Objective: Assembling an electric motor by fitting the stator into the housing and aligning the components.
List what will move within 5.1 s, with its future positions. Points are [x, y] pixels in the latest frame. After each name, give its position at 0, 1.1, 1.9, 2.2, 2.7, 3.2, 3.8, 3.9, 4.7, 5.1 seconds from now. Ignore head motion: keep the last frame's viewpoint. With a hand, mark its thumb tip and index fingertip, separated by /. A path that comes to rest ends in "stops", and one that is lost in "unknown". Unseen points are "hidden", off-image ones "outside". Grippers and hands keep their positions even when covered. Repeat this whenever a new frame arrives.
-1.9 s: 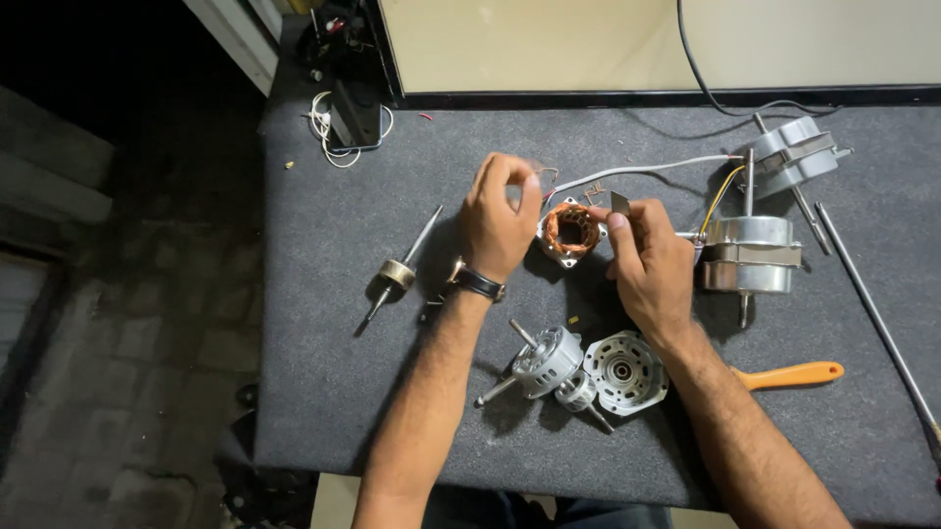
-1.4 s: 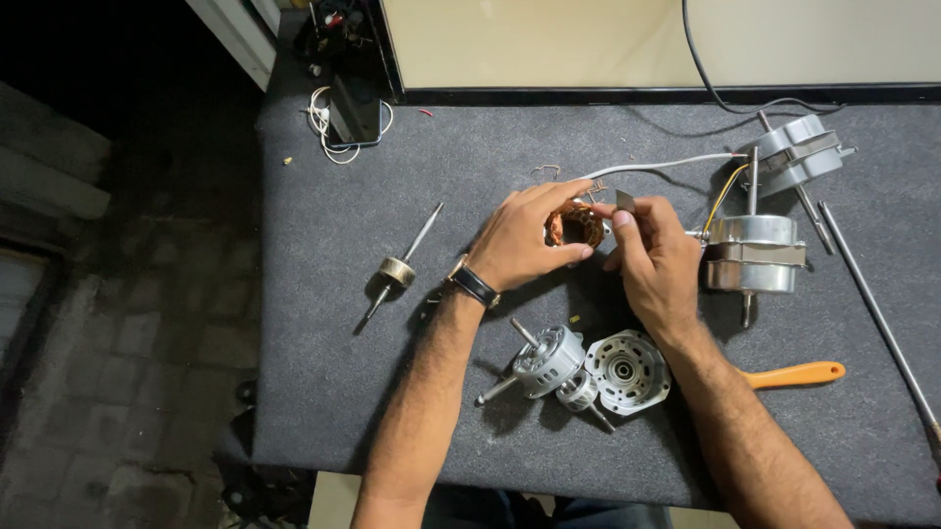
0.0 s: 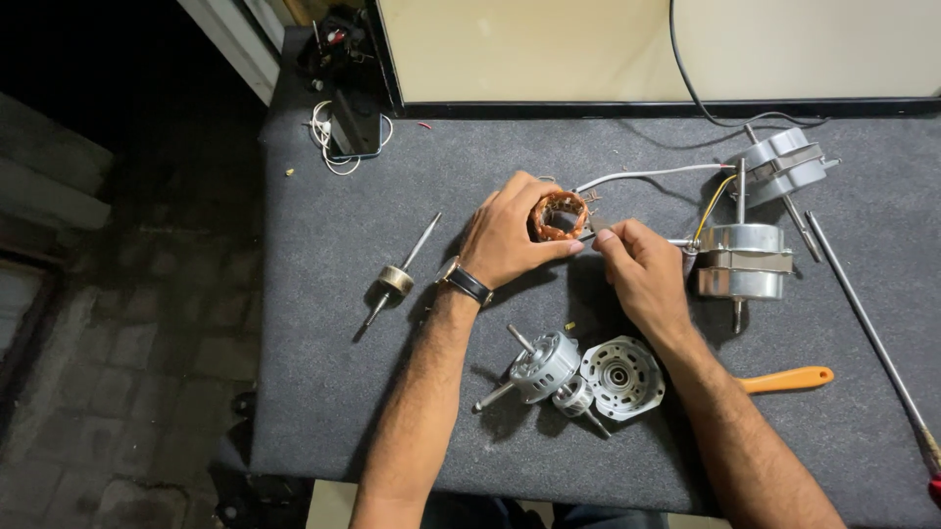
copper-wound stator: [560, 217] [572, 217] [576, 233] stops
small flat metal blade: [588, 237] [601, 221] [624, 216] [617, 220] [622, 218] [617, 220] [598, 223] [596, 221] [602, 225] [617, 214]
left hand: [583, 252]/[562, 194] [580, 250]/[565, 191] [586, 265]/[594, 206] [597, 254]/[597, 218] [604, 252]/[588, 234] [592, 224]/[588, 231] [578, 209]/[570, 218] [576, 206]/[569, 217] [584, 237]/[587, 227] [592, 246]/[590, 233]
right hand: [602, 236]/[597, 248] [608, 230]/[595, 243] [626, 222]/[611, 227] [617, 230]/[605, 239] [622, 226]/[609, 231] [618, 230]/[604, 233] [601, 233]/[587, 216] [601, 231]/[587, 215] [605, 233]/[591, 226] [618, 225]/[606, 213]

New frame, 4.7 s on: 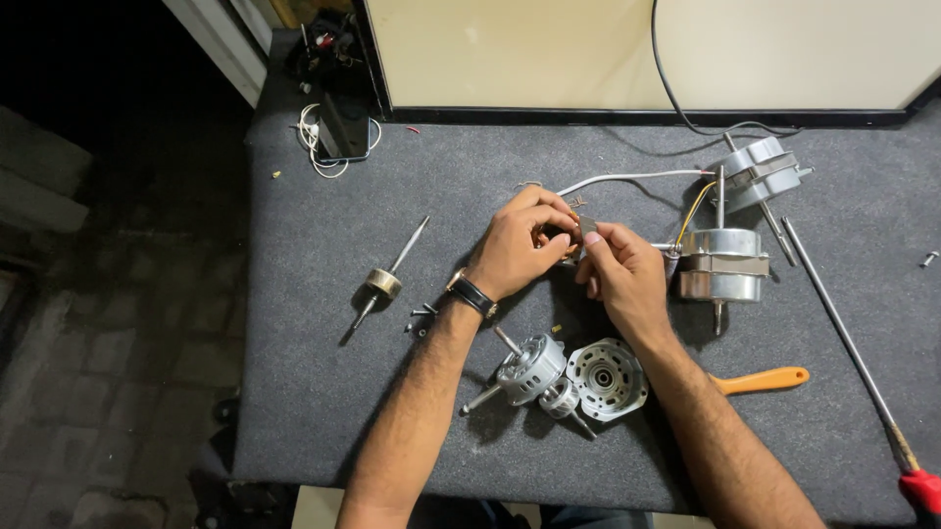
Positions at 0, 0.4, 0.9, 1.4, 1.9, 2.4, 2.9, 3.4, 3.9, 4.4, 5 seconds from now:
small flat metal blade: [588, 228] [603, 218] [594, 220] [588, 228] [596, 235] [590, 237] [589, 231] [589, 232] [609, 221] [601, 219] [590, 223]
left hand: [571, 240]/[574, 230] [578, 249]/[576, 236] [567, 218]/[561, 219] [571, 219]/[563, 229] [576, 232]/[567, 233] [575, 233]/[567, 233] [571, 234]/[574, 221] [569, 233]/[579, 222] [575, 235]/[588, 220] [576, 233]/[576, 228] [559, 217]/[554, 222]
right hand: [591, 236]/[577, 229] [604, 228]/[592, 216] [599, 230]/[598, 232] [594, 233]/[590, 244] [603, 241]/[603, 254] [599, 239]/[599, 255] [600, 236]/[597, 249] [596, 236]/[594, 246] [618, 226]/[611, 235] [607, 228]/[600, 232] [602, 235]/[595, 241]

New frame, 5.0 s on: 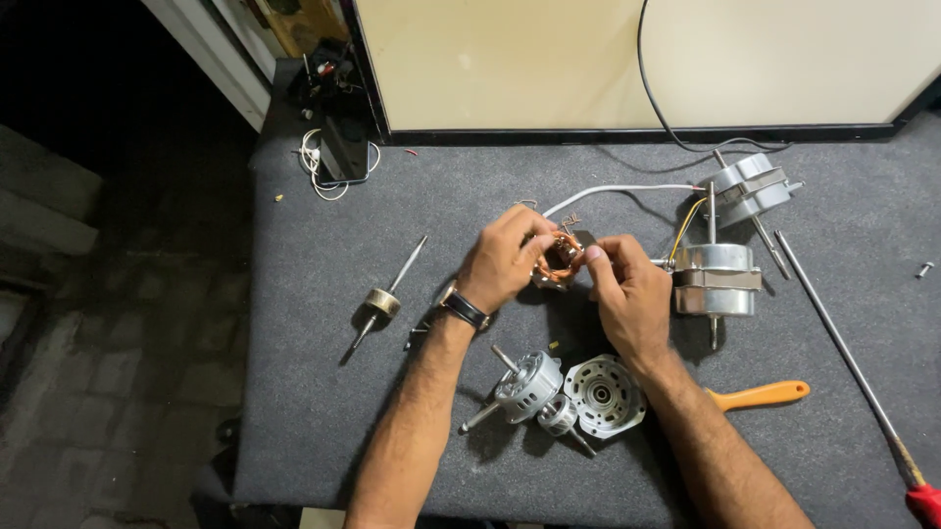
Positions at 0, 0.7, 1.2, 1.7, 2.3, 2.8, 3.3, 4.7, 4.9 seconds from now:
small flat metal blade: [584, 240] [603, 237] [579, 254] [579, 254] [570, 263] [573, 263] [569, 268] [580, 276] [580, 277]
left hand: [554, 235]/[549, 239] [578, 287]/[565, 221] [568, 286]/[564, 218] [562, 282]/[563, 217] [561, 288]/[561, 229] [562, 273]/[554, 231] [573, 271]/[545, 248] [565, 296]/[533, 276] [564, 296]/[535, 276]
right hand: [595, 251]/[589, 257] [610, 247]/[603, 251] [585, 262]/[582, 272] [587, 264]/[580, 268] [579, 268]/[574, 271] [583, 271]/[580, 284] [580, 273]/[578, 292] [591, 276]/[593, 292] [593, 277]/[595, 293]

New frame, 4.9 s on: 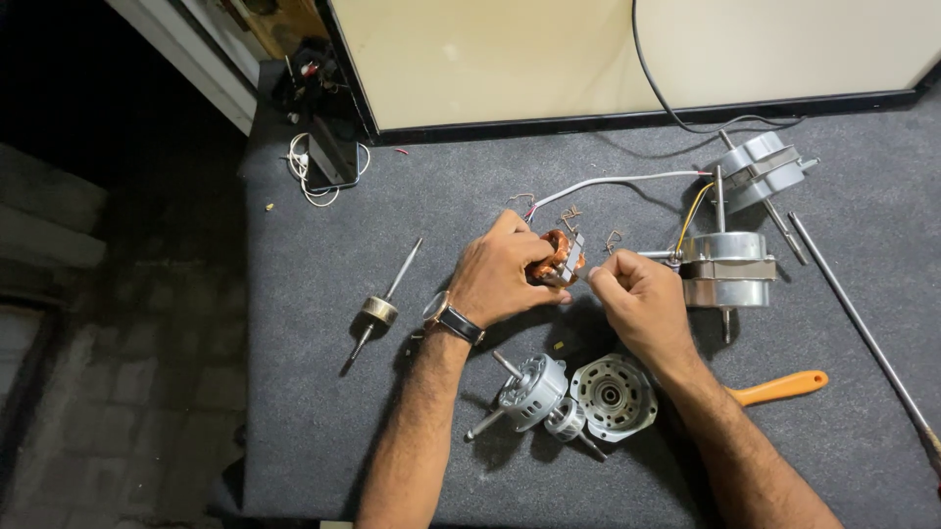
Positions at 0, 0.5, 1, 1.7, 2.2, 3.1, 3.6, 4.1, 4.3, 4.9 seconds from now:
copper-wound stator: [559, 257] [557, 253] [554, 244] [549, 240] [551, 250] [525, 251] [526, 259] [519, 268] [515, 269] [522, 260]
small flat metal blade: [582, 273] [578, 265] [573, 256] [579, 257] [591, 240] [579, 248] [580, 248] [575, 251] stops
left hand: [565, 296]/[534, 277] [572, 292]/[537, 276] [563, 281]/[536, 266] [562, 273]/[540, 249] [553, 251]/[549, 219] [507, 244]/[529, 221] [520, 249]/[536, 230] [518, 269]/[528, 243] [510, 268]/[523, 237] [536, 302]/[537, 236]
right hand: [596, 273]/[598, 290] [591, 267]/[593, 286] [582, 258]/[576, 275] [589, 254]/[582, 272] [603, 244]/[594, 258] [589, 255]/[581, 266] [589, 256]/[582, 268] [583, 260]/[578, 271] stops

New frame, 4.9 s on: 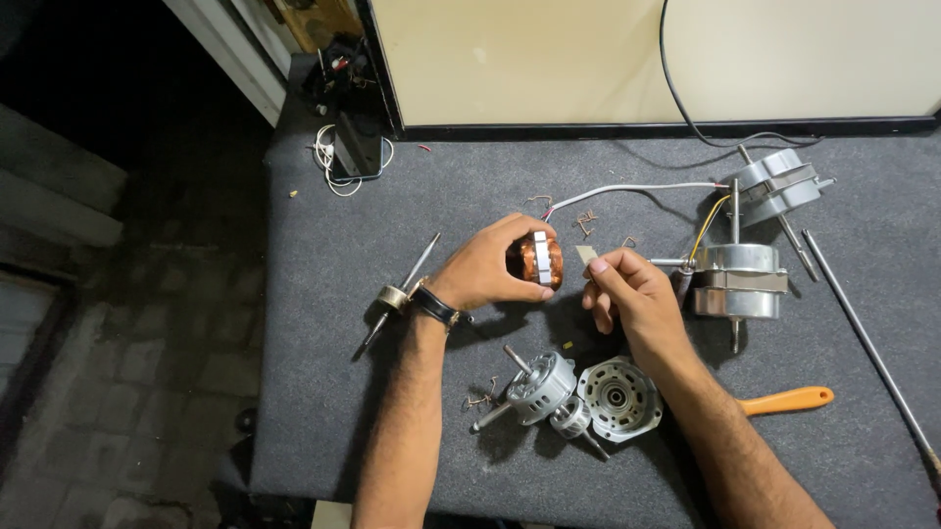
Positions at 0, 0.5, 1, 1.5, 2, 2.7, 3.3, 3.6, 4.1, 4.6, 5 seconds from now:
copper-wound stator: [538, 259] [537, 254] [541, 268] [545, 272] [550, 273] stops
small flat metal blade: [587, 256] [587, 255] [578, 264] [585, 269] [589, 268] [581, 273] stops
left hand: [550, 300]/[554, 237] [524, 271]/[557, 224] [523, 280]/[560, 233] [532, 291]/[565, 247] [543, 299]/[570, 252] [552, 305]/[573, 250] stops
right hand: [593, 263]/[587, 274] [596, 261]/[590, 273] [587, 271]/[589, 273] [595, 272]/[602, 269] [594, 274]/[602, 271] [586, 276]/[596, 272] [589, 278]/[598, 271] [589, 280]/[598, 274] [584, 281]/[594, 273] [592, 271]/[601, 263] [589, 273]/[598, 265]

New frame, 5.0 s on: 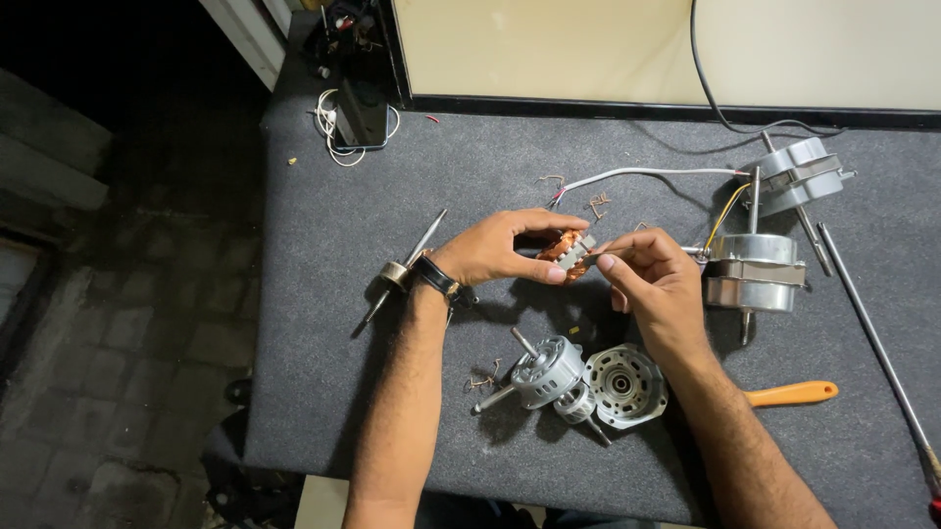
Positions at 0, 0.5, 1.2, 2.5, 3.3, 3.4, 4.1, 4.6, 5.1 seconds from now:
small flat metal blade: [594, 256] [592, 258] [585, 273] [608, 245] [609, 245] [609, 244] [606, 245] [601, 247] [570, 275]
left hand: [565, 284]/[583, 230] [564, 282]/[583, 228] [557, 286]/[583, 229] [553, 257]/[568, 228] [564, 240]/[572, 236] [567, 239]/[573, 237] [555, 231]/[547, 230] [560, 232]/[556, 231] [565, 253]/[567, 247]
right hand: [601, 257]/[611, 250] [601, 262]/[608, 256] [592, 274]/[601, 267] [623, 246]/[634, 237] [624, 246]/[635, 236] [623, 247]/[634, 236] [621, 247]/[630, 238] [614, 249]/[623, 239] [578, 274]/[579, 257]

